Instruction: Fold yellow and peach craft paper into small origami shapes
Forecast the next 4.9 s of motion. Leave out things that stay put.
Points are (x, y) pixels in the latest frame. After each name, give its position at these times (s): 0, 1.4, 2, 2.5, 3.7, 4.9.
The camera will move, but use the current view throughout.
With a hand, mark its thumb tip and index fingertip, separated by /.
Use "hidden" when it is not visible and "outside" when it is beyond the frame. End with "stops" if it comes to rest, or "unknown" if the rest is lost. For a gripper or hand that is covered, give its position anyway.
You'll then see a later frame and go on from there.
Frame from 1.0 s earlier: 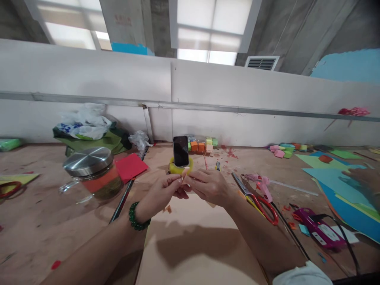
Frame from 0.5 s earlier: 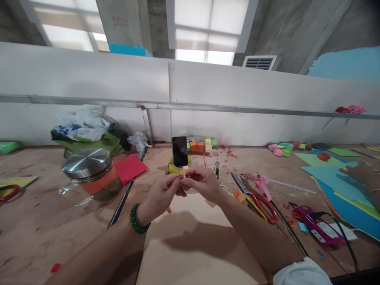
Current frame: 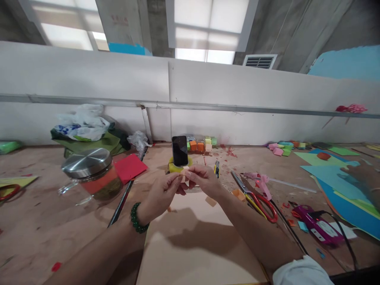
short folded peach paper strip: (184, 173) (204, 199) (229, 251) (223, 255) (205, 244) (201, 246)
left hand: (187, 176)/(188, 187) (209, 211)/(199, 201) (243, 278)/(228, 268) (232, 274)/(224, 271) (199, 246)/(204, 242) (196, 226)/(193, 217)
right hand: (185, 175)/(186, 181) (212, 201)/(210, 204) (248, 256)/(238, 247) (234, 250)/(230, 259) (217, 250)/(209, 252) (258, 229)/(251, 228)

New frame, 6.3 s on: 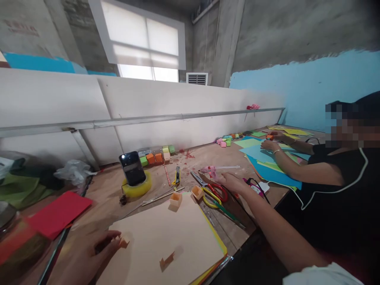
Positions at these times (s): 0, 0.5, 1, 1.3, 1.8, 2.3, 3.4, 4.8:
zigzag peach paper strip: (123, 241) (126, 242) (127, 248) (132, 252) (132, 252) (130, 252) (125, 249) (115, 235)
pink hot glue gun: (211, 171) (217, 164) (216, 211) (172, 252) hidden hidden (220, 162) (212, 173)
small peach paper box: (197, 192) (197, 192) (197, 192) (197, 192) (197, 192) (197, 192) (197, 192) (168, 221)
left hand: (123, 236)/(122, 238) (124, 239)/(124, 234) (129, 251)/(128, 240) (130, 256)/(131, 250) (129, 258)/(130, 251) (130, 257)/(131, 251) (127, 251)/(125, 246) (111, 241)/(111, 232)
right hand: (216, 179)/(220, 180) (214, 168)/(217, 172) (206, 224)/(208, 222) (164, 276)/(167, 270) unknown

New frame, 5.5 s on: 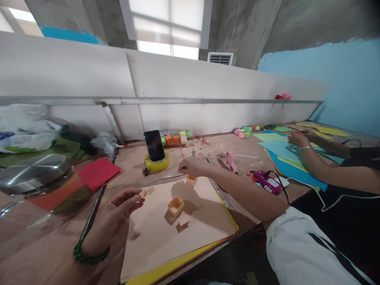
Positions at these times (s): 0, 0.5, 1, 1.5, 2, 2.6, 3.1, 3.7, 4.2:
zigzag peach paper strip: (144, 193) (144, 195) (149, 196) (150, 196) (171, 214) (214, 214) (186, 195) (194, 220) (177, 203)
long wooden stick: (174, 176) (163, 180) (185, 166) (214, 166) (262, 165) (246, 167) (200, 152) (220, 185) (204, 169)
left hand: (141, 196)/(140, 191) (146, 200)/(142, 192) (147, 201)/(145, 192) (148, 203)/(146, 193) (168, 219)/(164, 209) (216, 215)/(216, 207) (185, 196)/(185, 189) (199, 225)/(196, 219) (164, 204)/(175, 205)
right hand: (183, 171)/(182, 174) (177, 177)/(176, 176) (186, 167)/(176, 157) unknown

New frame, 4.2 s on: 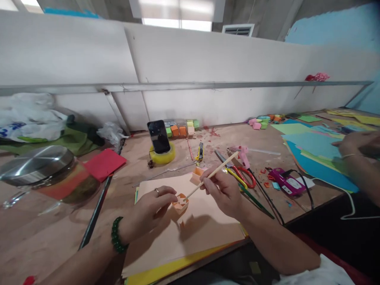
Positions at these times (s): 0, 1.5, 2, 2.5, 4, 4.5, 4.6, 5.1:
long wooden stick: (212, 175) (199, 178) (194, 187) (203, 178) (201, 190) (223, 184) (220, 186) (204, 185)
left hand: (166, 201)/(179, 204) (174, 207)/(184, 209) (177, 207)/(183, 208) (175, 206)/(185, 197) (171, 197)/(175, 201) (172, 198)/(174, 204) (173, 199)/(175, 205) (175, 199)/(177, 207)
right hand: (204, 178)/(201, 183) (192, 184)/(189, 188) (189, 196)/(184, 198) (195, 184)/(192, 188) (190, 193)/(189, 187) (211, 177)/(203, 193) (205, 179)/(201, 197) (190, 182)/(189, 199)

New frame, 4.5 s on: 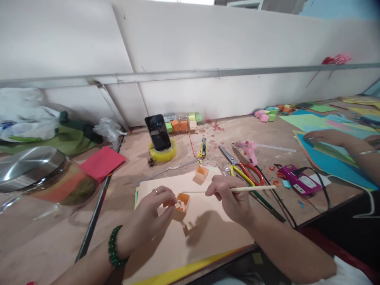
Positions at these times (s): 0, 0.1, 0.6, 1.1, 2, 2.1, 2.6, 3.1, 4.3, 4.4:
zigzag peach paper strip: (179, 204) (180, 205) (183, 206) (175, 205) (176, 208) (176, 207) (168, 205) (170, 203) (174, 203) (176, 203)
long wooden stick: (232, 190) (227, 191) (209, 188) (206, 207) (207, 202) (208, 203) (209, 200) (208, 202) (211, 200) (211, 199)
left hand: (174, 202)/(176, 208) (174, 202)/(176, 209) (177, 202)/(179, 211) (180, 207)/(183, 201) (181, 207)/(185, 206) (180, 207)/(183, 208) (174, 202)/(178, 204) (177, 202)/(179, 202) (175, 203)/(180, 202) (174, 203)/(180, 201)
right hand: (217, 182)/(207, 199) (210, 185)/(205, 203) (193, 186)/(192, 203) (186, 204)/(191, 214) (186, 199)/(197, 213) (187, 198)/(198, 213) (190, 196)/(195, 209) (190, 198)/(191, 209) (189, 195)/(199, 212) (189, 194)/(199, 212)

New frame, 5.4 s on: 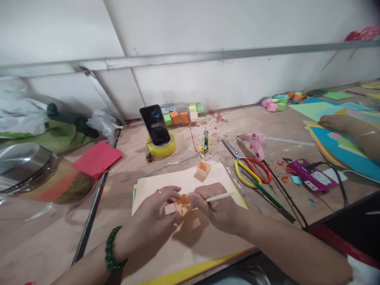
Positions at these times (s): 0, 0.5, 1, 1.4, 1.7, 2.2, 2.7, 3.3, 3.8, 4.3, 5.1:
zigzag peach paper strip: (172, 208) (177, 211) (178, 212) (178, 209) (178, 206) (180, 209) (183, 212) (183, 209) (186, 217) (173, 204) hidden
small peach paper box: (184, 203) (184, 202) (183, 207) (178, 204) (178, 202) (180, 205) (182, 208) (182, 206) (185, 211) (176, 199) (182, 212)
long wooden stick: (214, 198) (213, 210) (228, 201) (276, 214) (230, 203) (239, 198) (235, 214) (241, 212) (228, 217) (257, 199) (203, 215)
left hand: (178, 210)/(183, 199) (181, 210)/(190, 196) (173, 213)/(187, 201) (162, 208)/(179, 192) (168, 205)/(178, 191) (171, 204)/(179, 194) (172, 209)/(183, 197) (175, 211)/(186, 197) (175, 215)/(188, 201) (171, 209)/(178, 189) (178, 213)/(188, 200)
right hand: (189, 195)/(194, 211) (187, 203)/(197, 219) (204, 192)/(205, 213) (244, 203)/(224, 213) (206, 182)/(215, 194) (221, 195)/(211, 213) (209, 215)/(203, 221) (215, 211)/(207, 221) (200, 219)/(201, 225) (244, 191)/(220, 184) (199, 217)/(193, 222)

